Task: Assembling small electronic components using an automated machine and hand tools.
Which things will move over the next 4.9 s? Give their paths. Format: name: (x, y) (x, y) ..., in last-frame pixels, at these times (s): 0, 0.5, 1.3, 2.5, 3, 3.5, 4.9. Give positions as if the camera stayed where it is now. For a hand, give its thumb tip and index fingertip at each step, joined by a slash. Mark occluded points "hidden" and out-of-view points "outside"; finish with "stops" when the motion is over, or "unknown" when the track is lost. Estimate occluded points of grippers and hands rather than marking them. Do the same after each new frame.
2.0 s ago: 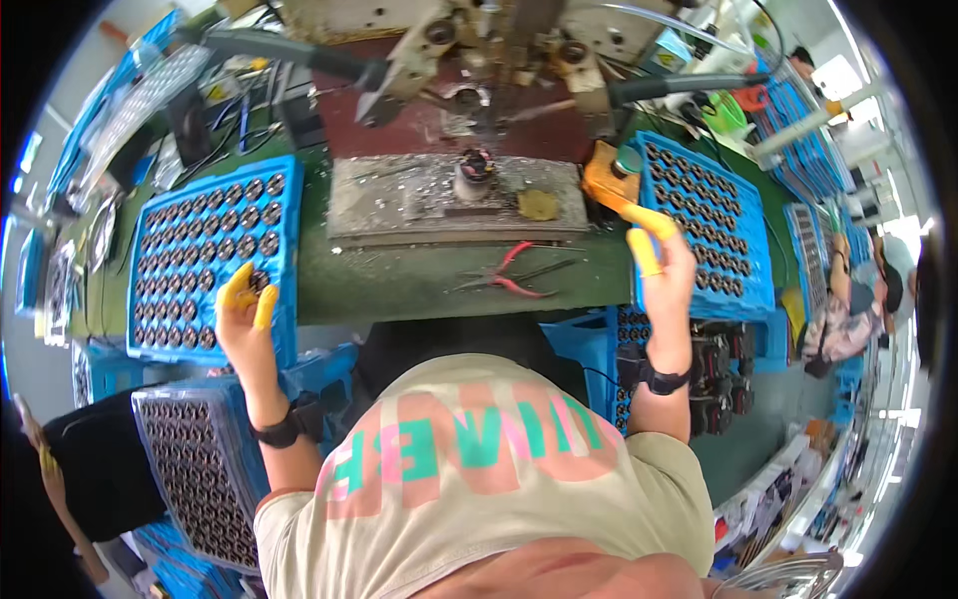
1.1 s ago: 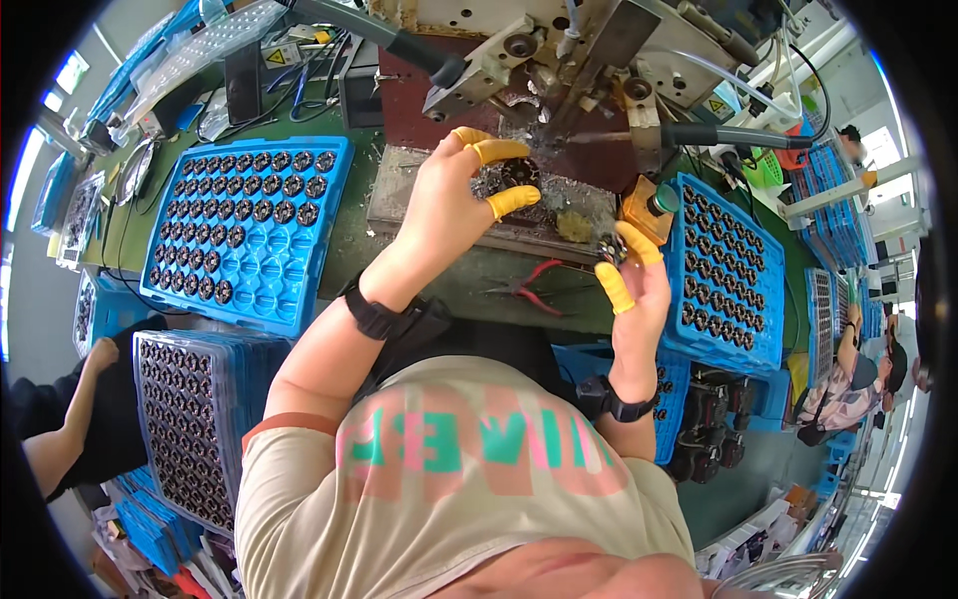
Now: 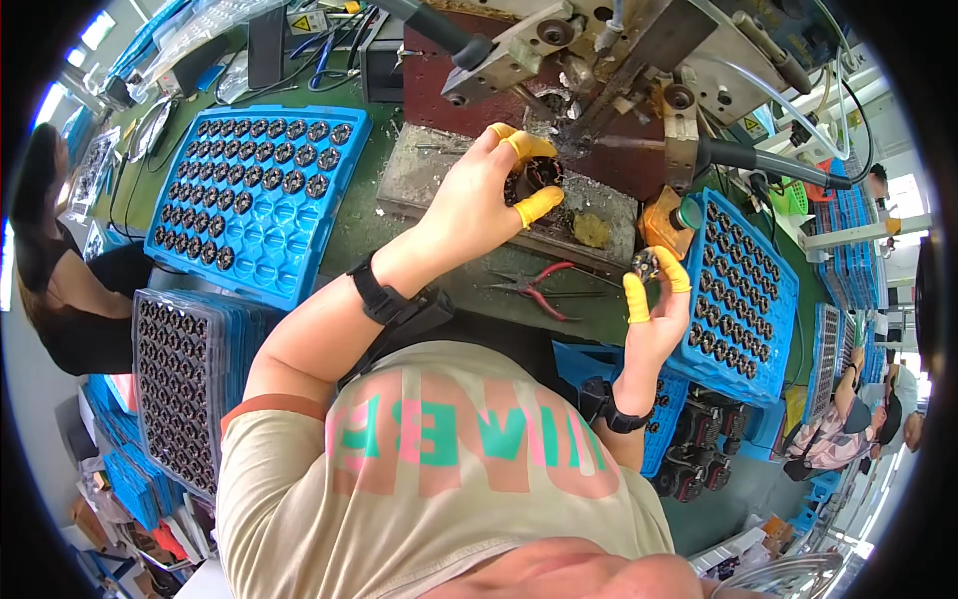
round black coil component: (647, 265) (667, 235) (668, 238) (781, 279) hidden hidden hidden
round black coil component: (317, 186) (317, 186) (317, 186) (273, 206) (313, 200) (334, 202) (362, 216)
left hand: (558, 198)/(538, 156) (561, 203)/(560, 175) (502, 217)/(486, 154) (270, 220)/(265, 184) (314, 212)/(303, 178) (337, 216)/(331, 185) (373, 234)/(362, 202)
right hand: (623, 276)/(657, 253) (651, 242)/(680, 225) (656, 241)/(682, 229) (775, 283)/(785, 275) (775, 284)/(782, 272) (598, 286)/(611, 269) (595, 245)/(607, 221)

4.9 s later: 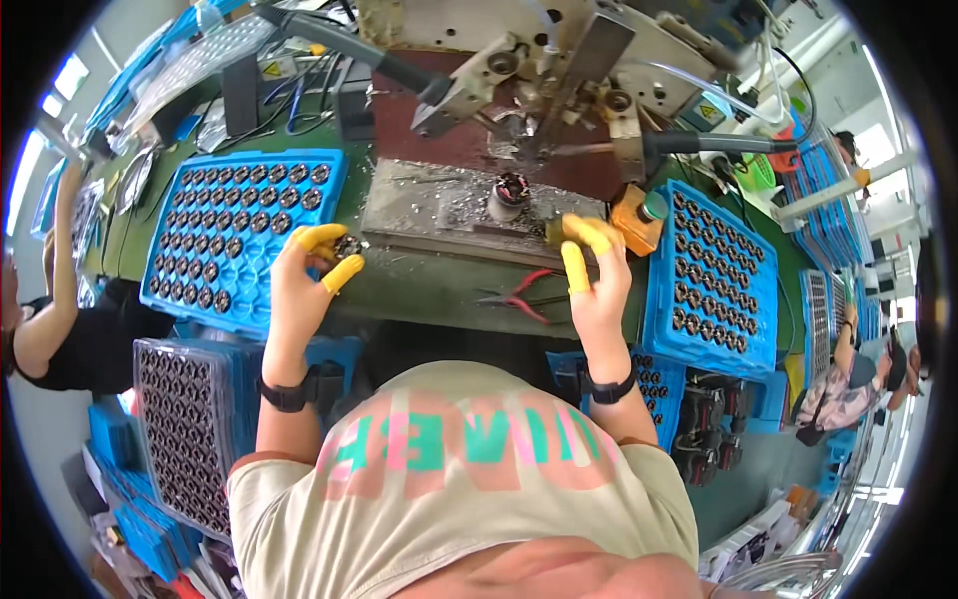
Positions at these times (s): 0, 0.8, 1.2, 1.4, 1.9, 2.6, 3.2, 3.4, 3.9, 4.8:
round black coil component: (512, 189) (601, 248) (618, 239) (625, 221) (636, 223) (759, 288) hidden hidden hidden hidden
round black coil component: (346, 247) (508, 185) (511, 186) (504, 186) (512, 194) stops
round black coil component: (311, 198) (311, 198) (311, 198) (311, 198) (319, 194) (279, 179) (311, 231) (338, 237) (342, 247) (277, 258)
left hand: (357, 264)/(344, 235) (524, 209)/(509, 169) (524, 209)/(504, 170) (517, 212)/(500, 160) (319, 199)/(314, 180) (281, 195)/(276, 174) (324, 249)/(311, 214) (350, 254)/(335, 221) (350, 259)/(337, 229) (292, 275)/(271, 247)
right hand: (565, 248)/(573, 224) (589, 262)/(616, 239) (605, 251)/(634, 231) (616, 231)/(644, 214) (637, 231)/(657, 213) (752, 294)/(759, 285) (745, 294)/(748, 284) (645, 296)/(648, 285) (551, 290)/(563, 263) (564, 240)/(567, 226)

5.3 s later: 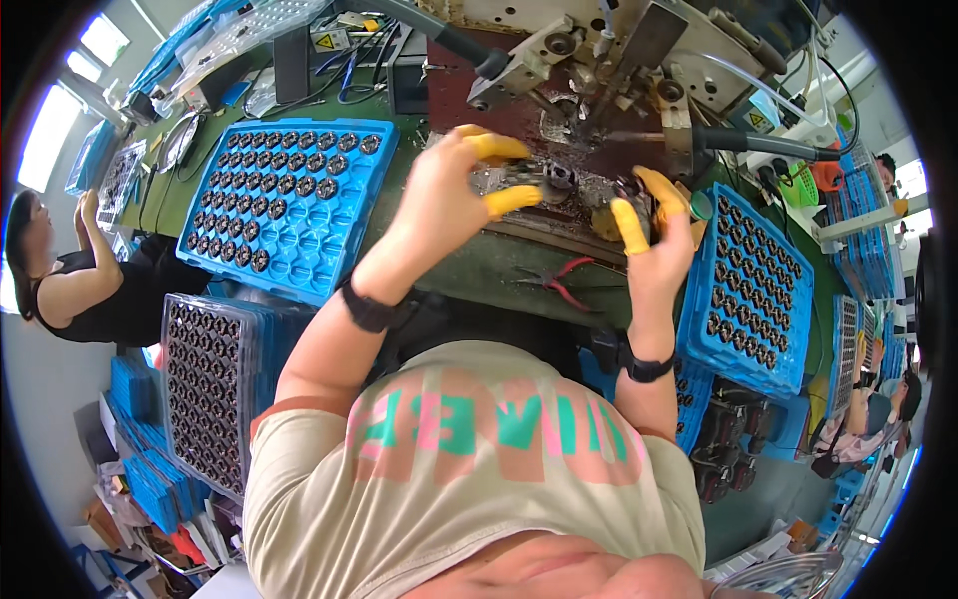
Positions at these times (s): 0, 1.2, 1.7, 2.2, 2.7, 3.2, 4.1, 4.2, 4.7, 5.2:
round black coil component: (632, 195) (584, 206) (674, 221) (683, 228) (810, 297) (808, 275) hidden hidden hidden hidden
round black coil component: (522, 177) (556, 173) (551, 173) (555, 176) stops
round black coil component: (337, 165) (337, 165) (337, 165) (333, 160) (318, 165) (299, 168) (370, 214) (367, 221) (373, 228) (379, 222)
left hand: (533, 197)/(520, 151) (564, 194)/(557, 140) (561, 203)/(544, 140) (343, 169)/(333, 161) (316, 173)/(314, 153) (311, 164)/(305, 137) (368, 224)/(359, 194) (372, 235)/(361, 206) (380, 243)/(367, 213) (394, 241)/(377, 208)
right hand: (612, 204)/(640, 176) (565, 225)/(594, 182) (664, 229)/(693, 209) (674, 243)/(701, 220) (800, 296)/(811, 292) (797, 281)/(804, 274) (566, 294)/(576, 282) (565, 291)/(574, 279) (573, 290)/(580, 279) (584, 213)/(607, 184)

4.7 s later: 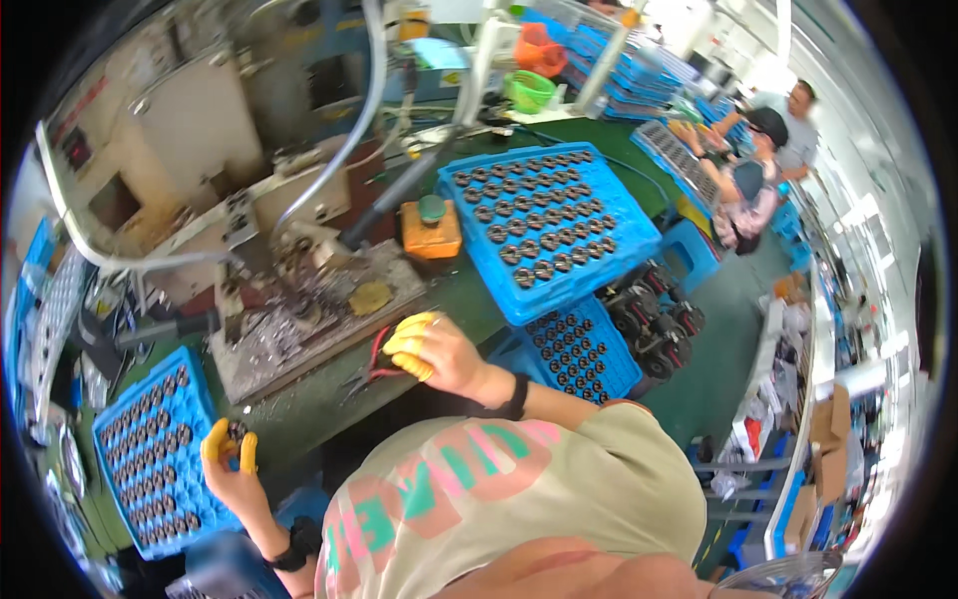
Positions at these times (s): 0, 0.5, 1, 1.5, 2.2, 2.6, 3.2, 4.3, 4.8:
round black coil component: (304, 310) (304, 310) (339, 291) (392, 283) (426, 248) (471, 233) (605, 173) hidden hidden
round black coil component: (237, 431) (231, 429) (277, 325) (301, 294) (304, 301) stops
round black coil component: (185, 370) (185, 370) (185, 370) (185, 370) (185, 370) (185, 366) (173, 370) (258, 399) (265, 405)
left hand: (252, 437)/(225, 422) (255, 431)/(225, 417) (301, 329)/(269, 301) (323, 302)/(297, 277) (248, 407)/(224, 375) (181, 381)/(174, 368) (178, 379)/(165, 365) (273, 408)/(241, 392) (280, 408)/(250, 396)
right hand: (401, 358)/(398, 347) (353, 302)/(353, 263) (353, 308)/(351, 263) (411, 298)/(400, 252) (433, 250)/(440, 222) (483, 244)/(485, 210) (602, 181)/(608, 169) (392, 362)/(382, 345) (392, 346)/(385, 334)

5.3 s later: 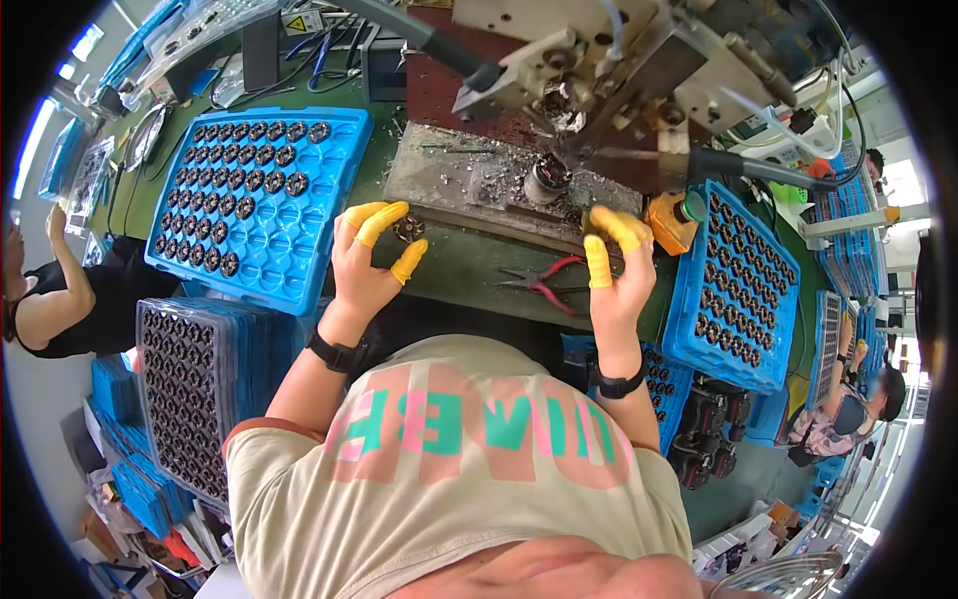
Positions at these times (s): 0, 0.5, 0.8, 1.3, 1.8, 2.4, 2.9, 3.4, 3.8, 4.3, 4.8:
round black coil component: (551, 172) (583, 187) (631, 226) (669, 224) (673, 227) (802, 308) hidden hidden hidden hidden hidden
round black coil component: (409, 228) (482, 172) (549, 169) (549, 169) (552, 180) stops
round black coil component: (296, 184) (296, 184) (296, 184) (296, 184) (290, 182) (283, 181) (256, 177) (300, 210) (329, 217) (341, 222) (351, 219)
left hand: (415, 241)/(401, 209) (490, 200)/(478, 153) (553, 190)/(551, 146) (560, 194)/(547, 149) (341, 195)/(342, 165) (280, 195)/(283, 168) (258, 194)/(254, 161) (301, 231)/(295, 189) (334, 240)/(326, 196) (341, 246)/(339, 202) (350, 248)/(346, 203)
right hand: (583, 238)/(597, 219) (563, 204)/(590, 169) (605, 240)/(635, 206) (649, 228)/(680, 214) (662, 229)/(687, 219) (791, 310)/(804, 300) (781, 315)/(793, 298) (782, 320)/(780, 303) (791, 481)/(754, 468) outside/(715, 590) (817, 378)/(790, 360)

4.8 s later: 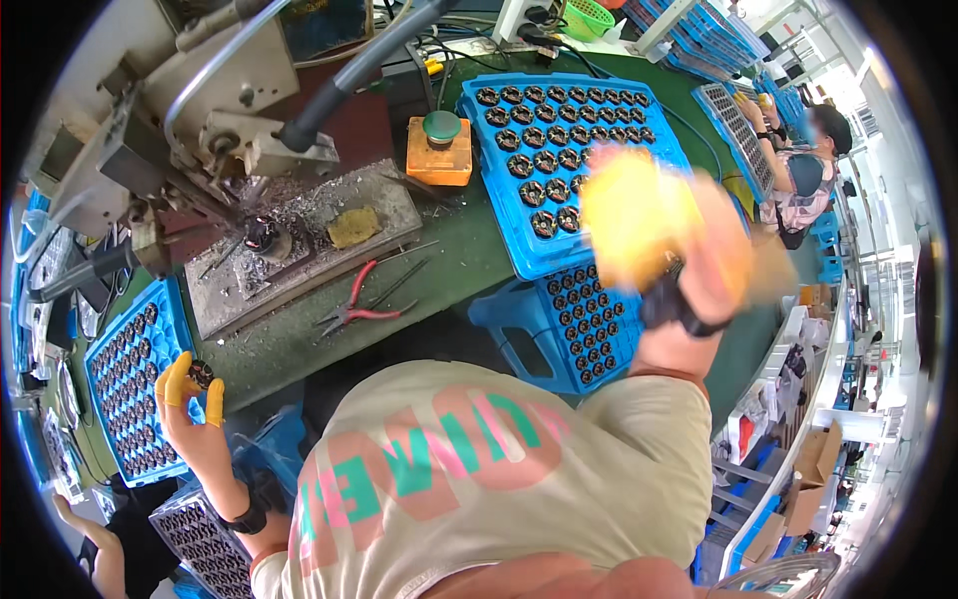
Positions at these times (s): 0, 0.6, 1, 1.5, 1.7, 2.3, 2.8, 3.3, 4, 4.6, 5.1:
round black coil component: (262, 235) (262, 235) (261, 232) (355, 212) (388, 207) (436, 152) (443, 148) (638, 133) (658, 114) hidden hidden
round black coil component: (199, 374) (189, 384) (207, 363) (255, 237) (258, 231) (260, 244) stops
round black coil component: (150, 380) (150, 380) (150, 380) (150, 380) (150, 380) (150, 380) (160, 362) (138, 361) (154, 394) (187, 374) (191, 394)
left hand: (217, 392)/(187, 367) (212, 393)/(177, 368) (235, 365)/(199, 340) (284, 241)/(249, 208) (290, 242)/(262, 209) (295, 275)/(222, 214) (166, 369)/(155, 349) (154, 363)/(141, 355) (166, 407)/(142, 388) (213, 368)/(187, 351) (216, 388)/(186, 372)
right hand: (695, 194)/(641, 198) (652, 118)/(635, 115) (292, 253)/(290, 200) (369, 226)/(377, 177) (399, 221)/(410, 179) (439, 155)/(460, 116) (448, 148)/(468, 109) (626, 136)/(632, 107) (658, 124)/(660, 109) (640, 121)/(632, 103) (375, 234)/(362, 212)

